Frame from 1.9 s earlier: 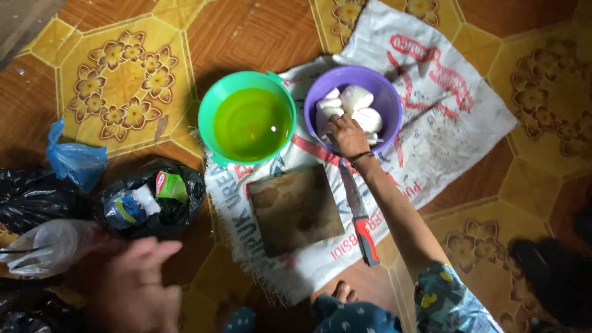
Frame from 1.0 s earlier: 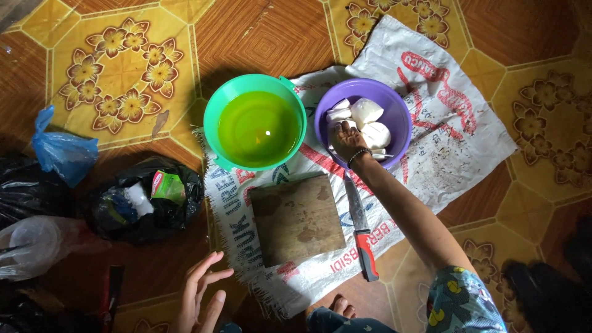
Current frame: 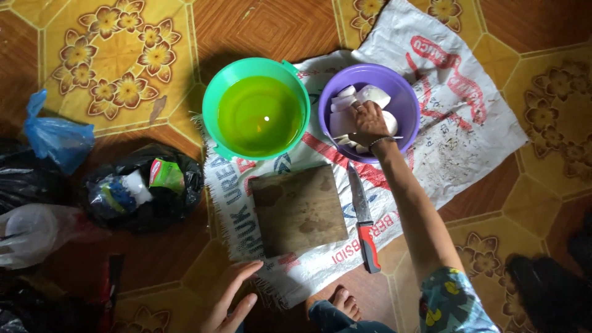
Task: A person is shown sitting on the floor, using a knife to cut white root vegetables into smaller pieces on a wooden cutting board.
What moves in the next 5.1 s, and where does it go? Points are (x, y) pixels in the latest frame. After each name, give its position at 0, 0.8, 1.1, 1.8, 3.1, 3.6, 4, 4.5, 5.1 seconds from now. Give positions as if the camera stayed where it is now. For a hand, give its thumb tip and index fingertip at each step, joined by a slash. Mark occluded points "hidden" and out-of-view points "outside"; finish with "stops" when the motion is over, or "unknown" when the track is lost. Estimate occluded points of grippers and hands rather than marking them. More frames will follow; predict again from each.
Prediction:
knife with red and black handle: (363, 216) (363, 216) (361, 213) (319, 218) (317, 212) (339, 190) (313, 168) (318, 176) (392, 100)
peeled white root chunk: (344, 122) (298, 211) (295, 196) (305, 201) (303, 200) (290, 207) (299, 206) (287, 217) (285, 219)
white root half: hidden hidden hidden hidden hidden (310, 201) (310, 196) (307, 196) (351, 129)
left hand: (255, 298)/(261, 268) (299, 211)/(288, 190) (296, 188)/(275, 184) (298, 201)/(289, 195) (296, 200)/(289, 190) (285, 204)/(286, 191) (303, 217)/(294, 190) (301, 223)/(284, 203) (287, 223)/(282, 207)
right hand: (351, 135)/(349, 104) (303, 209)/(305, 201) (355, 241)/(373, 234) (330, 253)/(334, 245) (336, 239)/(333, 228) (318, 222)/(342, 215) (309, 207)/(327, 190) (313, 207)/(328, 188) (360, 141)/(383, 127)

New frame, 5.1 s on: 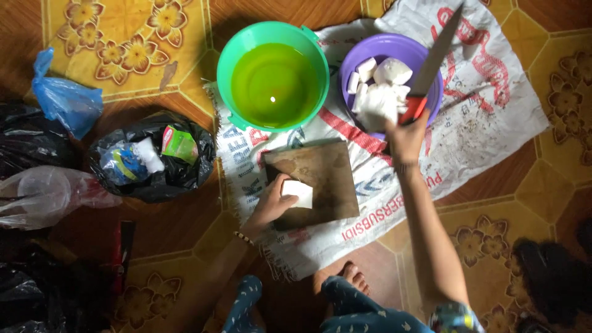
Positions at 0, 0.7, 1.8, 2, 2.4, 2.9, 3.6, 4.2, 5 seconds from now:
knife with red and black handle: (427, 74) (353, 192) (324, 201) (329, 208) (331, 204) (330, 202) (326, 207) (331, 203) (332, 205)
peeled white root chunk: (297, 194) (312, 178) (317, 178) (317, 182) (321, 193) (319, 191) (319, 193) (321, 195) (317, 177)
white root half: (377, 105) (364, 96) stops
left hand: (299, 199)/(294, 182) (307, 185)/(299, 171) (313, 196)/(306, 167) (316, 197)/(308, 172) (319, 189)/(306, 180) (314, 189)/(306, 181) (316, 201)/(310, 182) (318, 214)/(313, 198) (309, 188)/(306, 172)
right hand: (383, 118)/(409, 104) (353, 216)/(359, 208) (332, 234)/(336, 226) (336, 238)/(341, 230) (337, 238)/(341, 231) (336, 234)/(341, 227) (330, 235)/(335, 232) (333, 233)/(335, 233) (336, 235)/(341, 230)

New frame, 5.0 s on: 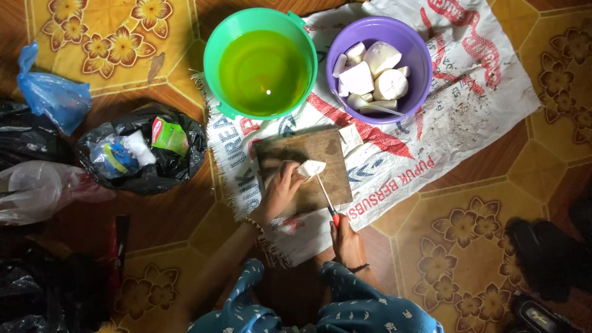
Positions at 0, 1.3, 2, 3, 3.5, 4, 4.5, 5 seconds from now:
knife with red and black handle: (327, 196) (313, 179) (312, 181) (304, 175) (323, 183) (363, 165) (352, 168) (449, 76)
peeled white root chunk: (311, 168) (312, 169) (308, 171) (304, 164) (291, 173) (285, 174) stops
white root wedge: (351, 137) (351, 137) (351, 137) (351, 137) (351, 137) (383, 130) (395, 132) (429, 74)
white root wedge: hidden hidden hidden hidden (341, 184) (341, 184) (340, 189) (398, 110)
left hand: (303, 180)/(299, 164) (311, 175)/(306, 162) (310, 185)/(301, 165) (303, 171)/(298, 159) (284, 172)/(285, 162) (348, 152)/(358, 132) (359, 150)/(363, 123) (350, 118)/(358, 75)
right hand: (331, 225)/(336, 220) (314, 213)/(319, 213) (319, 212)/(324, 211) (306, 205)/(314, 206) (326, 215)/(333, 212) (332, 199)/(359, 188) (332, 198)/(356, 185) (393, 123)/(432, 108)

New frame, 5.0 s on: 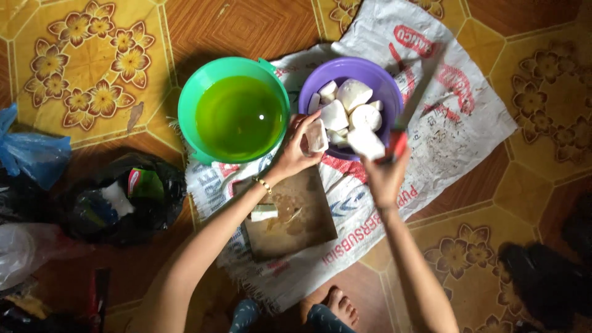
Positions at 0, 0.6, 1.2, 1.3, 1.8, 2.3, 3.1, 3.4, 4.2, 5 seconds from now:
knife with red and black handle: (412, 106) (382, 71) (388, 78) (402, 84) (357, 167) (341, 205) (323, 192) (367, 220) (306, 213) (303, 211)
white root wedge: (316, 136) (327, 125) (343, 138) (338, 136) (311, 142) (290, 196) (281, 206) (293, 205) (286, 199) (286, 199)
white root wedge: (365, 142) (353, 106) (348, 110) stops
left hand: (320, 153)/(319, 112) (329, 136)/(330, 114) (339, 142)/(343, 116) (330, 133)/(333, 116) (295, 128)/(314, 124) (298, 204)/(289, 170) (289, 196)/(289, 180) (297, 194)/(297, 191) (292, 202)/(293, 188) (291, 201)/(290, 185)
right hand: (364, 154)/(399, 138) (353, 122)/(375, 106) (355, 137)/(377, 117) (365, 141)/(388, 126) (348, 200)/(352, 197) (342, 237)/(338, 235) (325, 221)/(339, 212) (357, 232)/(367, 228) (310, 244)/(316, 242) (306, 239)/(313, 239)

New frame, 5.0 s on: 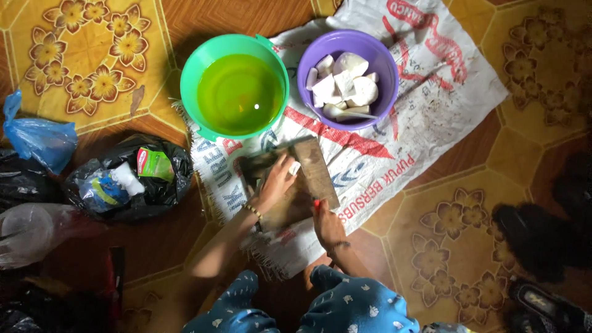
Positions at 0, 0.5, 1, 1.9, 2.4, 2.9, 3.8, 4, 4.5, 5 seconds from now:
knife with red and black handle: (308, 183) (312, 178) (308, 179) (370, 205) (370, 213) (313, 176) (359, 214) (349, 210) (325, 220) (308, 215)
peeled white root chunk: (273, 180) (273, 180) (273, 180) (273, 180) (273, 180) (268, 186) (273, 189) (266, 191) (266, 194) (274, 198)
white root wedge: (293, 167) (296, 169) (295, 166) (304, 147) (310, 135) hidden hidden hidden hidden hidden
left hand: (295, 175)/(293, 159) (295, 178)/(295, 165) (296, 176)/(294, 160) (318, 165)/(328, 157) (309, 133)/(318, 119) (278, 194)/(269, 177) (281, 192)/(280, 169) (269, 200)/(263, 183) (265, 196)/(264, 189) (277, 201)/(283, 194)
right hand: (312, 209)/(318, 209) (311, 201)/(316, 201) (310, 202)/(316, 203) (361, 238)/(357, 239) (361, 248)/(358, 244) (309, 199)/(317, 191) (350, 247)/(354, 239) (343, 247)/(345, 238) (332, 256)/(336, 248) (316, 250)/(321, 246)

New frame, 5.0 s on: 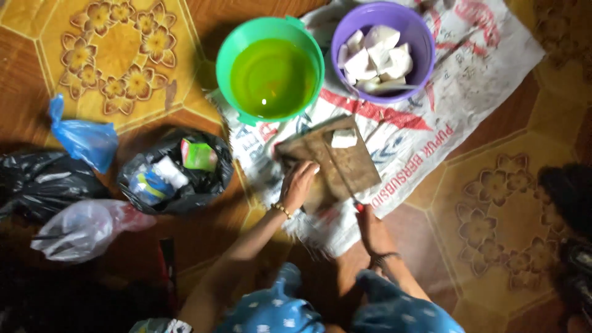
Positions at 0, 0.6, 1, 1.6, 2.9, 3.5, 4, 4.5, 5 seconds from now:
knife with red and black handle: (346, 185) (335, 177) (333, 179) (335, 181) (334, 182) (325, 176) (332, 182) (329, 179) (326, 174)
peeled white root chunk: (314, 169) (336, 154) (339, 156) (341, 152) (342, 153) (339, 154) (341, 153) (341, 156) (339, 158)
right hand: (358, 218)/(362, 214) (356, 210)/(354, 208) (346, 208)/(353, 209) (350, 210)/(353, 207) (348, 211)/(350, 209) (336, 202)/(339, 200) (347, 212)/(349, 202) (341, 208)/(345, 205) (336, 200)/(340, 200)

